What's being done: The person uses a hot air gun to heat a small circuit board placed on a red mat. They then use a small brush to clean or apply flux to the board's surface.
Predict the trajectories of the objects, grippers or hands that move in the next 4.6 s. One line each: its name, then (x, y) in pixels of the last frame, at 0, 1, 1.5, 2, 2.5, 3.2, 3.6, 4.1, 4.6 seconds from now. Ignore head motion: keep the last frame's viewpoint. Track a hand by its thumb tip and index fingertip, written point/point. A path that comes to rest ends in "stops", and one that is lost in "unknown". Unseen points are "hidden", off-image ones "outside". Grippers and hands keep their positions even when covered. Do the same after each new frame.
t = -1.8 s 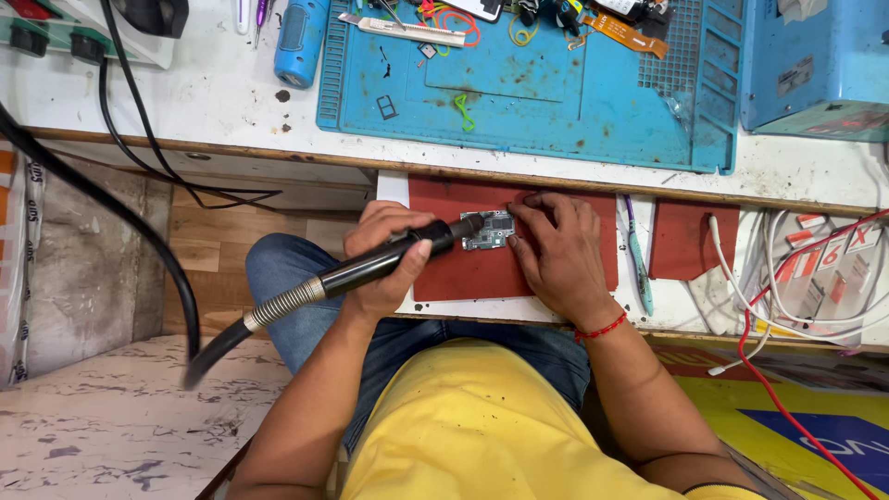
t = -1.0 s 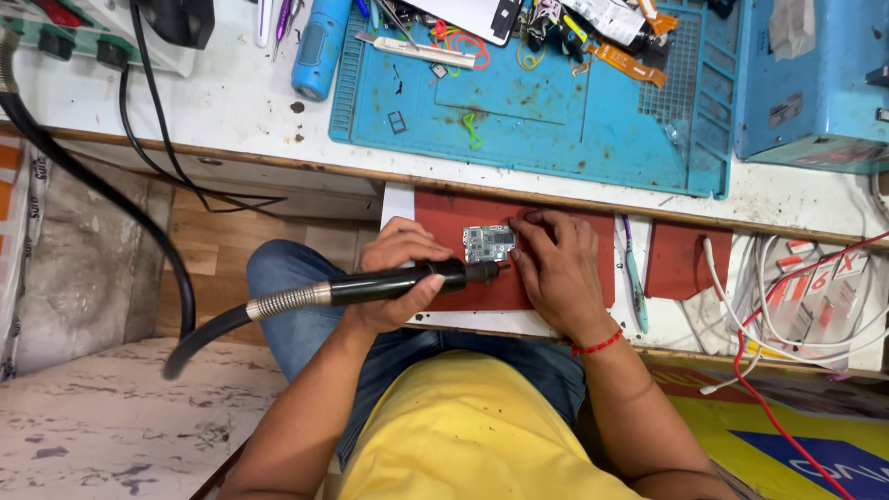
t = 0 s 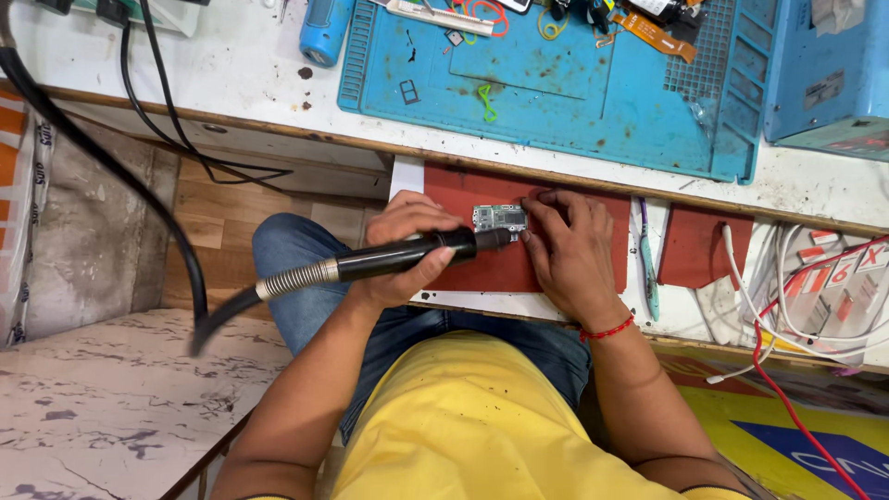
black hot air gun: (403, 257) (399, 257) (401, 255) (397, 251) (393, 251) (395, 246) (407, 255) (407, 253) (405, 284)
small circuit board: (500, 219) (500, 224) (502, 226) (502, 227) (501, 228) (510, 220) (508, 217) (509, 221) (509, 251)
left hand: (453, 254)/(452, 226) (449, 248)/(448, 223) (449, 244)/(449, 223) (443, 237)/(438, 215) (439, 235)/(437, 215) (442, 236)/(444, 215) (452, 246)/(452, 223) (451, 246)/(451, 225) (452, 279)/(452, 261)
right hand: (527, 237)/(527, 203) (526, 234)/(526, 202) (527, 235)/(526, 203) (527, 236)/(527, 204) (526, 237)/(527, 205) (535, 230)/(536, 198) (533, 229)/(535, 197) (536, 235)/(538, 203) (535, 265)/(538, 230)

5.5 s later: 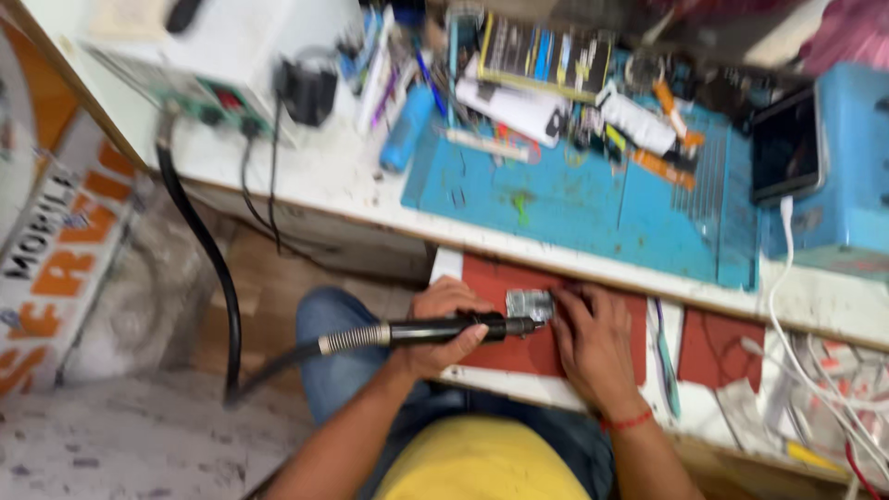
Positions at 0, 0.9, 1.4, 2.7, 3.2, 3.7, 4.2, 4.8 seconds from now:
black hot air gun: (444, 331) (436, 313) (436, 319) (442, 324) (444, 327) (441, 322) (443, 323) (439, 314)
left hand: (486, 335)/(485, 315) (477, 313)/(476, 293) (481, 315)/(479, 290) (484, 321)/(482, 297) (484, 325)/(483, 303) (483, 319)/(481, 295) (481, 323)/(484, 300) (482, 314)/(482, 294)

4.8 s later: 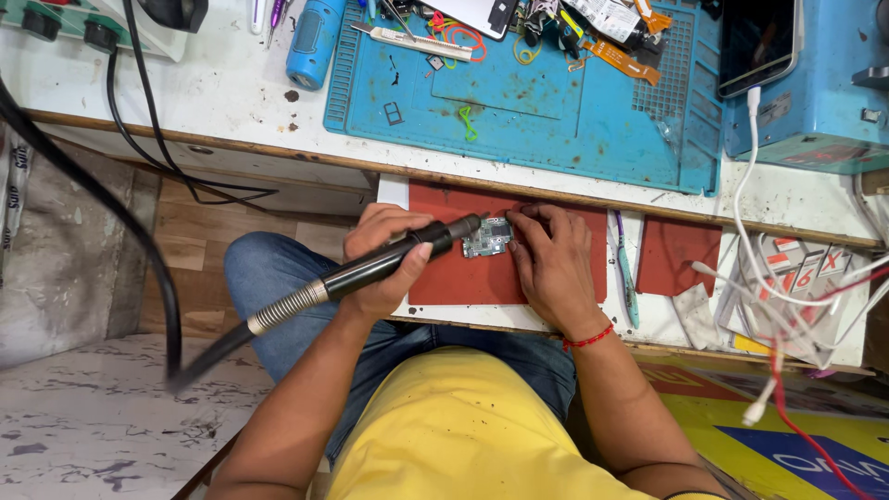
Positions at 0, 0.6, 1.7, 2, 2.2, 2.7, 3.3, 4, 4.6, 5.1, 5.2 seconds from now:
black hot air gun: (386, 260) (391, 271) (382, 266) (393, 279) (389, 280) (386, 270) (379, 279) (377, 285) (381, 282) (372, 298) (383, 302)
small circuit board: (486, 236) (485, 230) (477, 234) (478, 235) (478, 239) (474, 236) (469, 245) (469, 248) stops
left hand: (434, 254)/(434, 232) (437, 262)/(438, 237) (431, 257)/(428, 232) (436, 270)/(432, 242) (432, 269)/(431, 245) (429, 263)/(428, 243) (421, 270)/(421, 248) (421, 269)/(421, 248) (422, 271)/(420, 259) (412, 286)/(411, 269) (418, 290)/(419, 273)
right hand: (513, 243)/(510, 214) (513, 243)/(512, 212) (507, 243)/(489, 211) (504, 246)/(490, 215) (503, 248)/(488, 219) (500, 246)/(486, 217) (492, 255)/(478, 225) (495, 257)/(479, 225) (501, 259)/(487, 229) (495, 253)/(479, 224) (498, 259)/(483, 229)

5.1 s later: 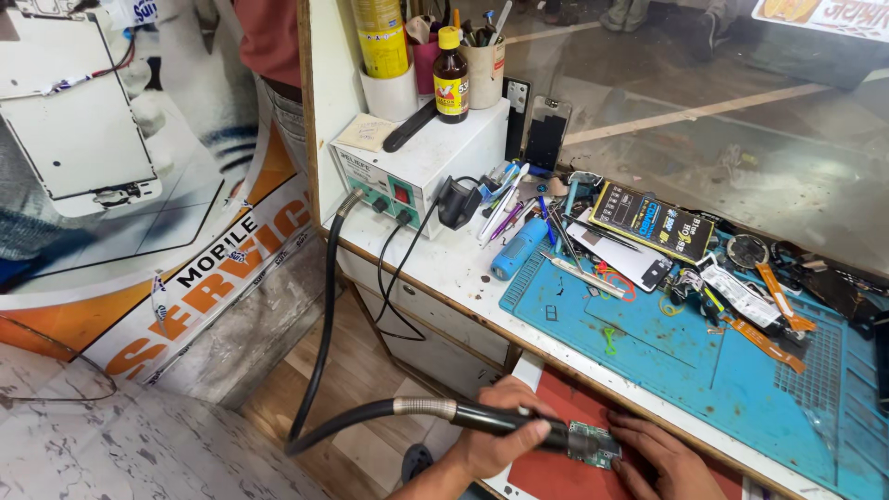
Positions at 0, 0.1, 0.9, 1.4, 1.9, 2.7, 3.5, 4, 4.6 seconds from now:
black hot air gun: (508, 425) (516, 432) (528, 422) (533, 415) (530, 416) (534, 417) (537, 423) (539, 424) (538, 411)
small circuit board: (594, 444) (597, 450) (618, 450) (619, 444) stops
left hand: (547, 428)/(547, 418) (551, 435)/(553, 424) (571, 422)/(570, 407) (575, 412)/(572, 399) (568, 420)/(571, 406) (576, 426)/(578, 412) (578, 436)/(579, 415) (577, 436)/(580, 416) (578, 416)/(576, 397)
right hand: (619, 464)/(610, 425) (622, 471)/(614, 432) (642, 471)/(632, 430) (641, 460)/(631, 419) (639, 461)/(632, 422) stops

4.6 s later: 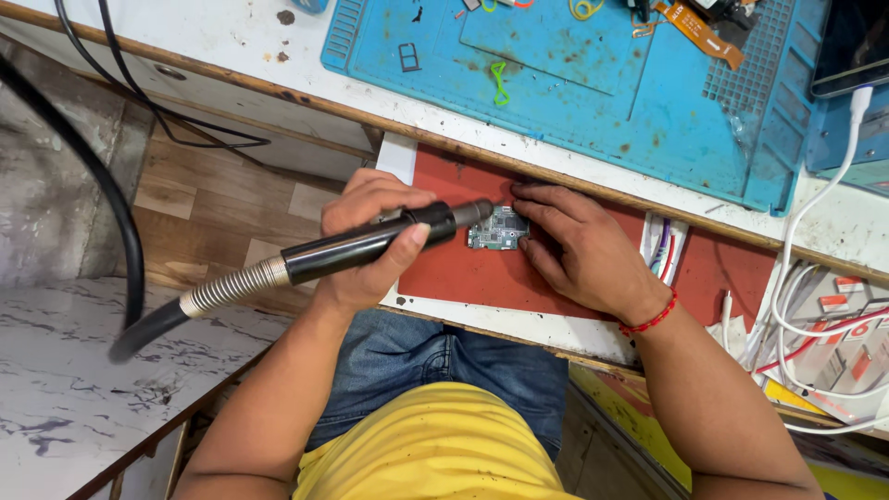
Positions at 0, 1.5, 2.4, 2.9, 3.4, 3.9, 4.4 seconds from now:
black hot air gun: (367, 244) (371, 252) (374, 249) (389, 264) (384, 259) (385, 260) (373, 252)
left hand: (426, 231)/(422, 202) (431, 247)/(434, 220) (436, 240)/(434, 215) (450, 268)/(450, 234) (450, 255)/(446, 225) (446, 264)/(447, 232) (430, 253)/(437, 227)

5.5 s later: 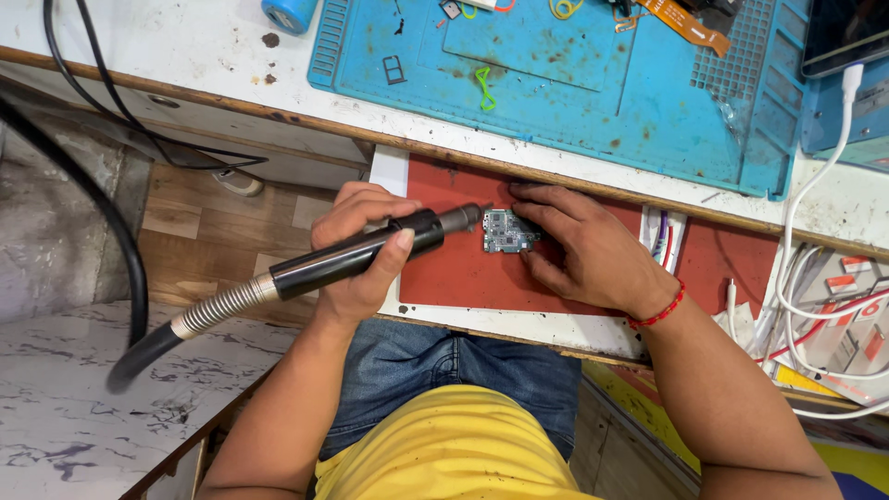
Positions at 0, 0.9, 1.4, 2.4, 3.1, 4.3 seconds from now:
black hot air gun: (356, 256) (367, 275) (380, 274) (374, 275) (384, 282) (356, 275)
small circuit board: (511, 232) (509, 233) (506, 236) (498, 230) (497, 229) (487, 231)
left hand: (409, 235)/(409, 215) (428, 262)/(425, 236) (444, 270)/(442, 237) (440, 262)/(433, 225) (441, 289)/(444, 252) (420, 272)/(422, 237)

